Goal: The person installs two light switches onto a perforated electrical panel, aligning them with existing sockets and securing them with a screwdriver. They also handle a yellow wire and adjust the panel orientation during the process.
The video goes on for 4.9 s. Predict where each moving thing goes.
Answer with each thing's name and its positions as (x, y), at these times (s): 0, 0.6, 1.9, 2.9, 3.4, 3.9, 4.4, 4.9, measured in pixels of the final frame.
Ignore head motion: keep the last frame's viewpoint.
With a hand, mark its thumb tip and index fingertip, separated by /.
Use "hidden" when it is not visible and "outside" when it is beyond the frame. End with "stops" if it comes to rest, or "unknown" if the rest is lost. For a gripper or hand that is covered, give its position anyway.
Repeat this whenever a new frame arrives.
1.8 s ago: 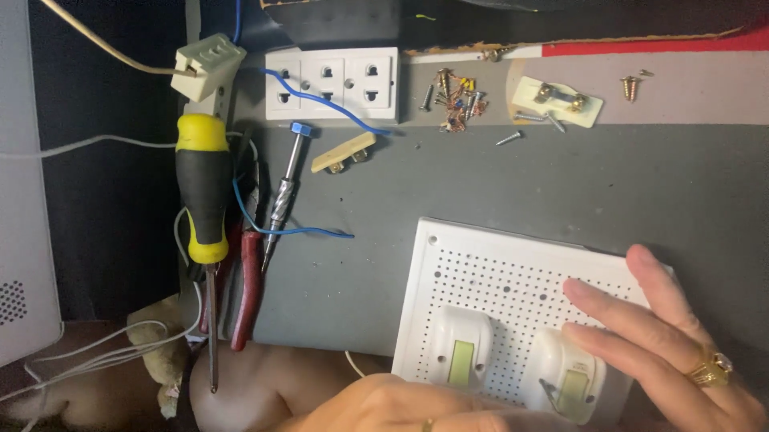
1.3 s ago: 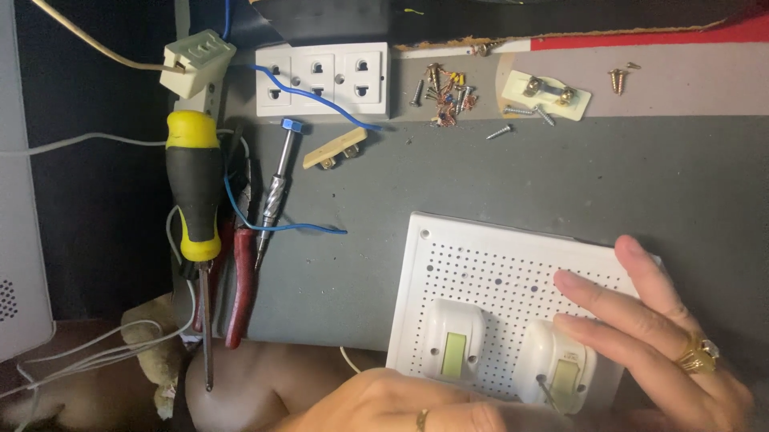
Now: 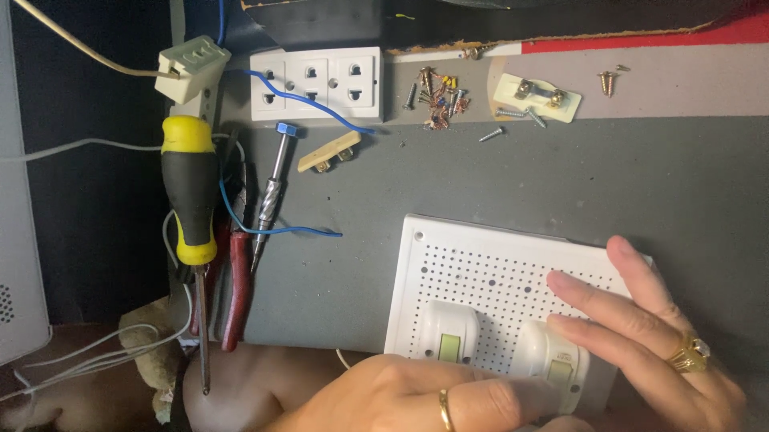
left hand: outside/(548, 423) outside outside outside outside outside outside outside
right hand: (579, 383)/(547, 326) (582, 407)/(544, 328) (608, 380)/(551, 326) outside/(573, 351) outside/(560, 349) (564, 410)/(563, 346) (541, 416)/(560, 358) (556, 424)/(569, 362)

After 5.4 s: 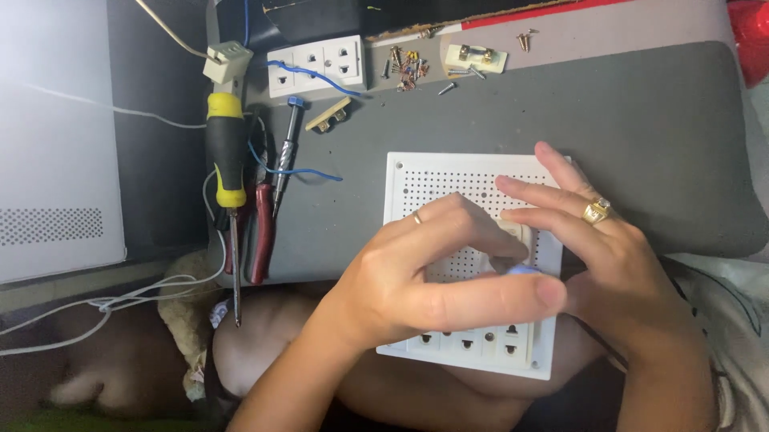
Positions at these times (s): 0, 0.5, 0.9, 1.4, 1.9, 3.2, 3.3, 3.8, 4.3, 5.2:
small screwdriver with a blue cap: (515, 268) (502, 255) (494, 248) (502, 256) (529, 268) (505, 243) (503, 241) (523, 241) hidden hidden
left hand: (533, 313)/(505, 280) (521, 288)/(521, 255) (500, 261)/(518, 258) (511, 271)/(532, 266) (530, 302)/(555, 285) (526, 268)/(532, 260) (517, 244)/(524, 252) (533, 261)/(541, 256) (511, 274)/(516, 245) (529, 253)/(534, 252)
right hand: (531, 273)/(500, 228) (515, 275)/(501, 227) (505, 273)/(502, 223) (514, 272)/(502, 223) (516, 256)/(501, 223) (509, 280)/(503, 212) (508, 268)/(504, 219) (518, 274)/(508, 229) (498, 271)/(503, 211) (517, 286)/(504, 235)

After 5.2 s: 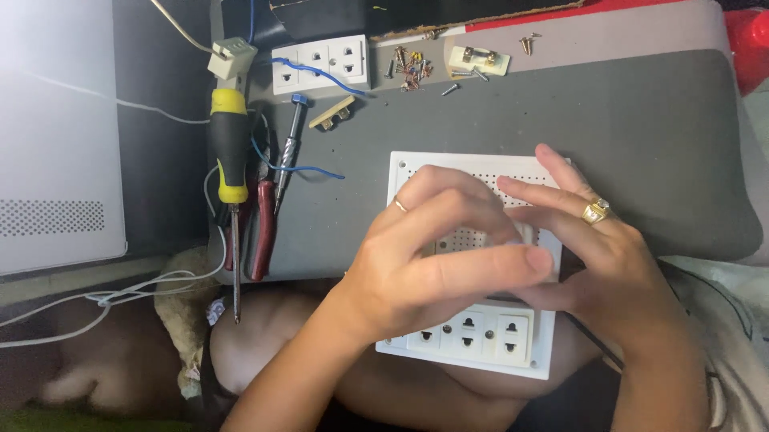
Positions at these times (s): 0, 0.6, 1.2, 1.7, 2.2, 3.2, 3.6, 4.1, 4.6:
left hand: (535, 253)/(542, 251) (524, 241)/(546, 255) (512, 228)/(551, 251) (544, 258)/(552, 256) (496, 225)/(535, 243) (525, 243)/(545, 251) (508, 233)/(545, 249) (532, 254)/(547, 253) (526, 254)/(538, 254)
right hand: (518, 286)/(506, 236) (513, 270)/(511, 220) (504, 263)/(511, 212) (508, 267)/(503, 205) (508, 283)/(505, 219) (511, 281)/(503, 217) (525, 259)/(503, 220) (511, 276)/(505, 222) (503, 283)/(504, 216)

